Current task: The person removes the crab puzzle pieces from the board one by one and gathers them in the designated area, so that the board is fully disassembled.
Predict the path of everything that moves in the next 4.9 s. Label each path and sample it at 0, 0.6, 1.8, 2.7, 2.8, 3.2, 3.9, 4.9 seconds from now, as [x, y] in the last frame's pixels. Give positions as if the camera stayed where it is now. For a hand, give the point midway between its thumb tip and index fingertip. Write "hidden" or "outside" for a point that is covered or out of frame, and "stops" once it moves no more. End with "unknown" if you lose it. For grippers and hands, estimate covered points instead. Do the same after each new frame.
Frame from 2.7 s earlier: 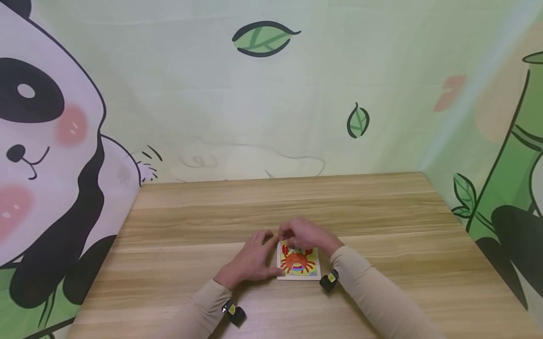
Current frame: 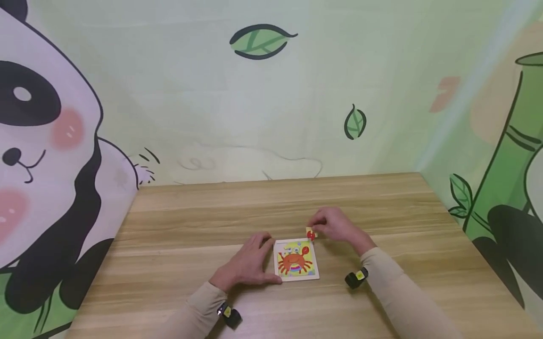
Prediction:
yellow puzzle piece with red crab claw: [311, 234] [325, 238] [331, 240] [331, 242] stops
right hand: [304, 224] [317, 227] [323, 230] [323, 231] [323, 231] [322, 232] [321, 230] [299, 227]

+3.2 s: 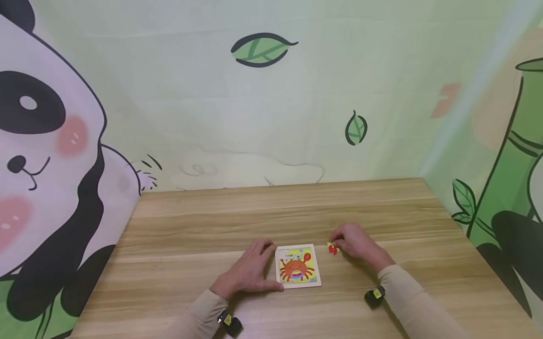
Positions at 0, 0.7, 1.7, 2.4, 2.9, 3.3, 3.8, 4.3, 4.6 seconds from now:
right hand: [324, 238] [323, 236] [300, 233] [289, 239] [285, 241] [284, 246] [283, 248] stops

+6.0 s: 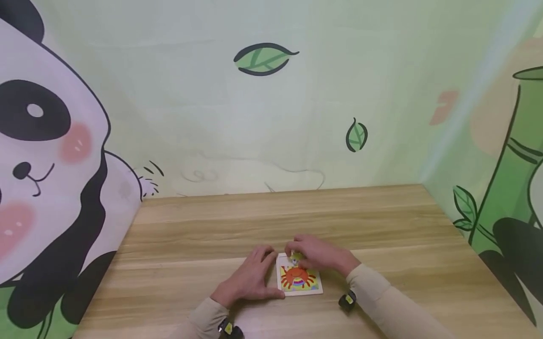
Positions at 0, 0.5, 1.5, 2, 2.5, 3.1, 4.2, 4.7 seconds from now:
yellow puzzle piece with crab eyes: [296, 258] [299, 255] [301, 249] [306, 245] [315, 239] [329, 240] [347, 251] [348, 253]
right hand: [288, 255] [289, 252] [293, 245] [299, 241] [307, 234] [319, 235] [339, 243] [339, 247]

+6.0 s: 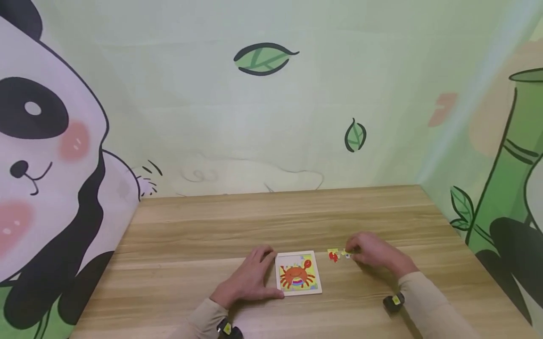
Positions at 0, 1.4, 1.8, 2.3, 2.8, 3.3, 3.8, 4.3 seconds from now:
right hand: [340, 249] [332, 242] [321, 242] [307, 245] [300, 251] stops

